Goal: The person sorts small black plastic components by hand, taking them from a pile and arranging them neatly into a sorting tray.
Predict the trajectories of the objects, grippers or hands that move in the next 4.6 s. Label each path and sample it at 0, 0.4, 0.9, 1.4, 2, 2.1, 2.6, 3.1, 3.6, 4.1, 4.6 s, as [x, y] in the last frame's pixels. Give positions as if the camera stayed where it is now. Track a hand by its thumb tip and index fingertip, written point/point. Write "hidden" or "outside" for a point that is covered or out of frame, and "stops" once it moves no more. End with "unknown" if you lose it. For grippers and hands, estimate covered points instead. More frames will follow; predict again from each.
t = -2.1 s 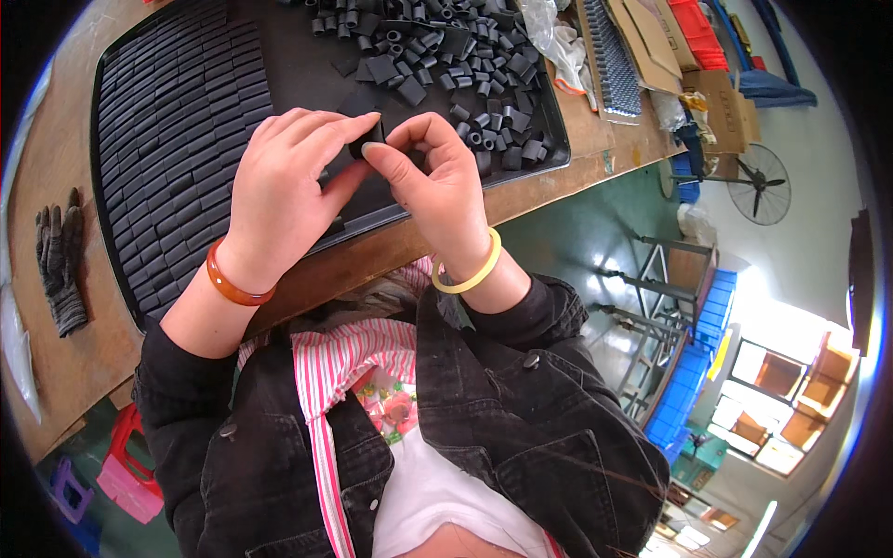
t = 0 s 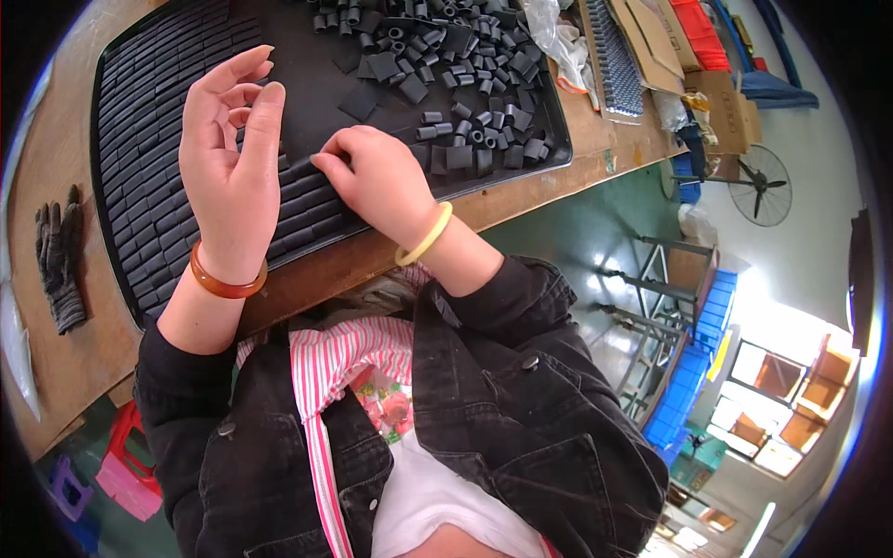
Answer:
black plastic sleeve: hidden hidden [423, 134] [383, 158] [365, 129] [359, 130] [358, 132] [347, 126] [301, 151] stops
left hand: [275, 92]/[263, 57] [273, 94]/[262, 60] [293, 108]/[298, 77] [356, 166]/[381, 134] [356, 153]/[361, 116] [350, 150]/[358, 118] [353, 154]/[356, 122] [350, 145]/[349, 112] [255, 87]/[234, 51] [262, 94]/[240, 56] [339, 135]/[358, 122]
right hand: [321, 158]/[334, 154] [404, 127]/[419, 119] [423, 150]/[437, 141] [388, 168]/[390, 163] [401, 137]/[378, 124] [399, 137]/[382, 122] [375, 124]/[385, 117] [365, 127]/[373, 130] [315, 144]/[329, 146] [404, 157]/[425, 144] [406, 143]/[418, 131]

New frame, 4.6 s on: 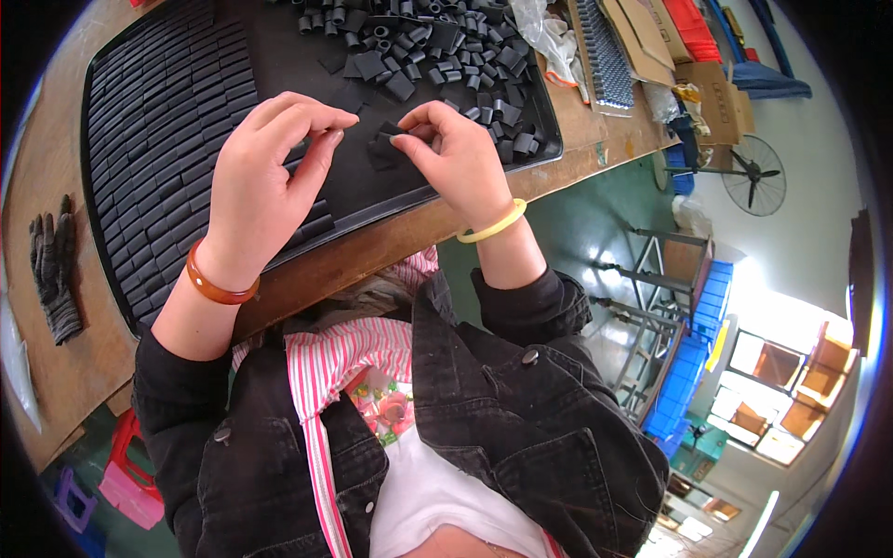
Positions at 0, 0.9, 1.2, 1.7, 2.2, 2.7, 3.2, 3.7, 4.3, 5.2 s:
black plastic sleeve: [391, 134] [346, 137] [331, 124] [331, 123] [332, 123] [296, 132] [285, 138] stops
black plastic sleeve: hidden hidden hidden hidden hidden hidden hidden [398, 117] [347, 142] [322, 122]
left hand: [326, 135]/[346, 121] [348, 151]/[360, 112] [335, 145]/[340, 115] [335, 145]/[338, 113] [333, 145]/[341, 110] [214, 93]/[196, 66] [228, 95]/[207, 62] [258, 100]/[252, 65] [337, 156]/[360, 119] [327, 141]/[327, 114]
right hand: [396, 141]/[407, 129] [413, 110]/[408, 103] [391, 146]/[377, 120] [372, 125]/[382, 101] [348, 134]/[370, 123] [316, 128]/[327, 127] [360, 106]/[379, 103] [390, 124]/[406, 114] [364, 146]/[360, 138] [363, 122]/[366, 107]

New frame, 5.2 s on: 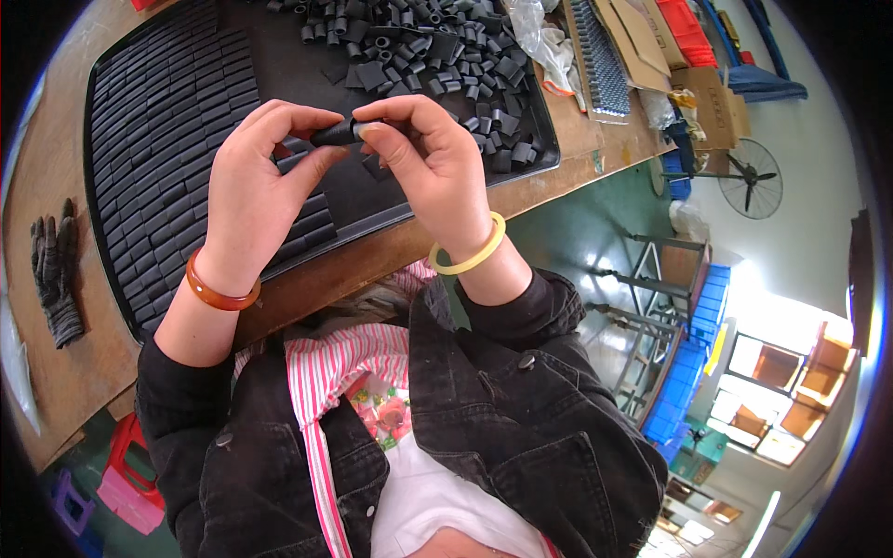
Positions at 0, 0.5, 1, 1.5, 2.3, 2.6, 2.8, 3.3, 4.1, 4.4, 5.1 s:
black plastic sleeve: [332, 134] [332, 132] [330, 117] [283, 137] stops
black plastic sleeve: hidden hidden hidden hidden [345, 107] [341, 121] [336, 139] [328, 135] [337, 138] stops
handful of small black plastic tubes: hidden hidden hidden hidden hidden hidden hidden hidden [434, 94] [438, 88] [465, 79]
left hand: [331, 151]/[331, 124] [329, 150]/[329, 120] [248, 104]/[227, 65] [227, 102]/[204, 70] [241, 103]/[230, 65] [321, 140]/[347, 96] [325, 157]/[340, 122] [327, 143]/[327, 127] [338, 156]/[342, 128] unknown
right hand: [367, 133]/[370, 117] [346, 134]/[355, 128] [348, 109]/[347, 112] [296, 130]/[316, 127] [343, 112]/[357, 100] [336, 123]/[346, 96] [337, 143]/[355, 95] [406, 148]/[460, 104] [418, 115]/[416, 96] [417, 99]/[434, 80] [486, 58]/[475, 57]

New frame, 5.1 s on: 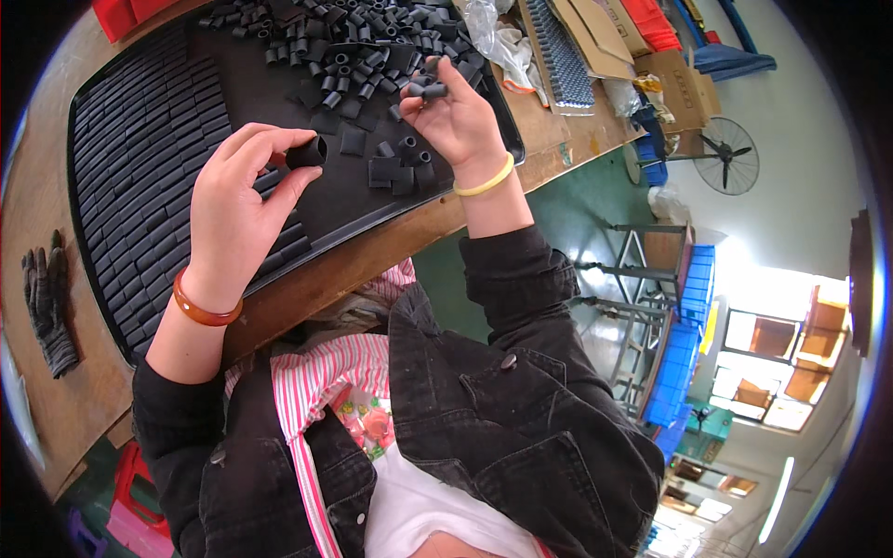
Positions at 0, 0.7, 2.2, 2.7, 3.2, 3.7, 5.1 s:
black plastic sleeve: [306, 152] [301, 148] [320, 128] [301, 128] [251, 147] [255, 143] hidden
handful of small black plastic tubes: [424, 86] [387, 135] hidden hidden hidden hidden hidden
left hand: [309, 172]/[307, 140] [304, 167]/[302, 137] [282, 144]/[287, 108] [263, 134]/[264, 99] [186, 133]/[174, 100] [190, 132]/[175, 100] [270, 141]/[282, 103]
right hand: [442, 64]/[432, 64] [390, 99]/[343, 104] [344, 122]/[338, 128] [317, 124]/[316, 127] [257, 139]/[282, 135] [290, 102]/[293, 98] [320, 128]/[335, 126]

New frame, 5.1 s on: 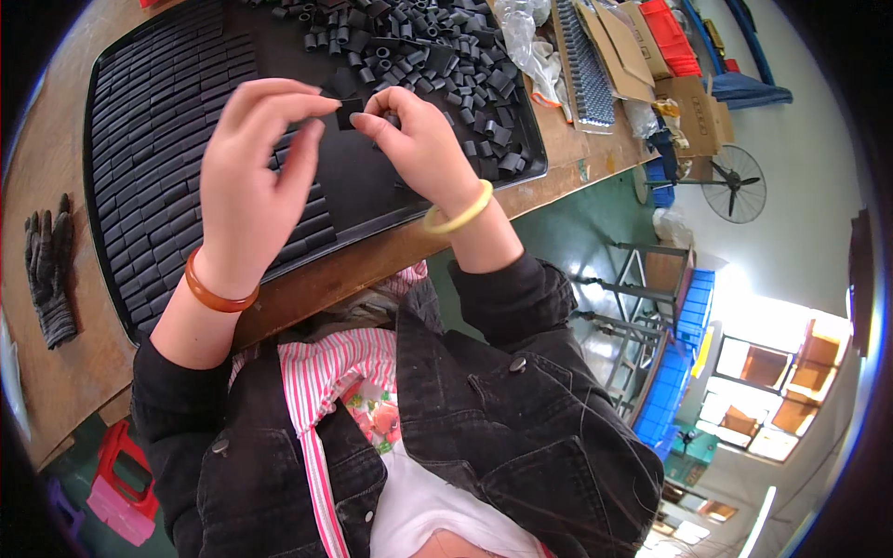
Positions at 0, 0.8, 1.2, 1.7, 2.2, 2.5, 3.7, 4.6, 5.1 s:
black plastic sleeve: [350, 113] [347, 149] [345, 132] [349, 128] [348, 142] [349, 141] [334, 136] [285, 113] [285, 113]
handful of small black plastic tubes: hidden hidden [389, 155] [402, 171] [397, 189] [399, 191] [403, 148] hidden hidden
left hand: [309, 127]/[328, 90] [329, 163]/[349, 121] [339, 153]/[340, 113] [345, 154]/[349, 111] [342, 158]/[354, 116] [335, 155]/[347, 125] [331, 156]/[342, 120] [214, 107]/[186, 79] [247, 111]/[234, 78]
right hand: [354, 120]/[368, 120] [354, 141]/[352, 140] [379, 124]/[364, 130] [376, 126]/[358, 136] [366, 141]/[346, 157] [375, 136]/[350, 150] [352, 145]/[360, 135] [323, 87]/[341, 89] [379, 148]/[396, 130]

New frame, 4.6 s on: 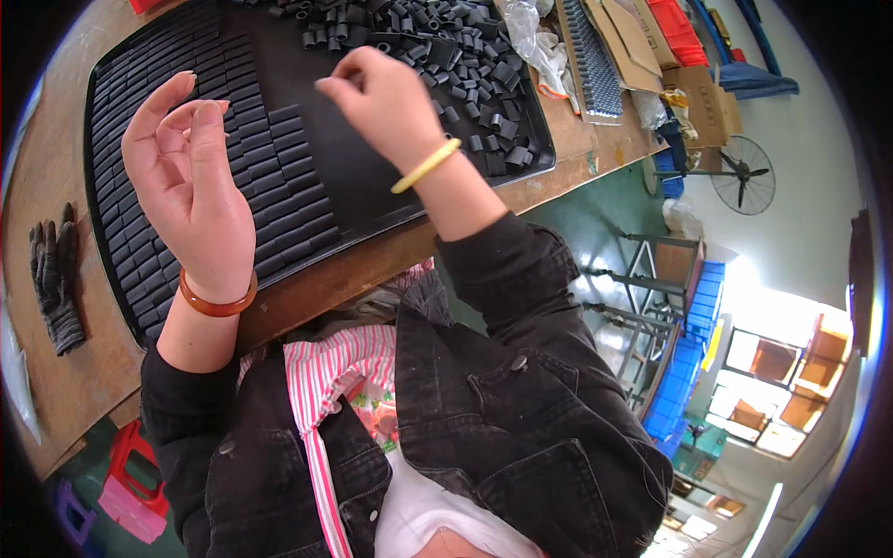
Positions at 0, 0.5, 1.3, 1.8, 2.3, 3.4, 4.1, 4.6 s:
black plastic sleeve: hidden [383, 131] [334, 132] [331, 130] [329, 123] [278, 105] stops
black plastic sleeve: hidden hidden hidden hidden hidden hidden [414, 149] [361, 169]
handful of small black plastic tubes: hidden hidden [390, 162] [398, 151] [406, 138] hidden hidden [413, 155]
left hand: [209, 113]/[179, 86] [242, 116]/[227, 83] [322, 143]/[325, 119] [331, 145]/[335, 123] [331, 142]/[331, 111] [220, 109]/[197, 80] [296, 122]/[305, 112] [353, 182]/[379, 143]
right hand: [321, 86]/[340, 86] [382, 144]/[399, 125] [375, 131]/[357, 123] [364, 118]/[370, 108] [345, 132]/[354, 123] [357, 81]/[371, 78] [410, 159]/[432, 155] [368, 172]/[371, 160]

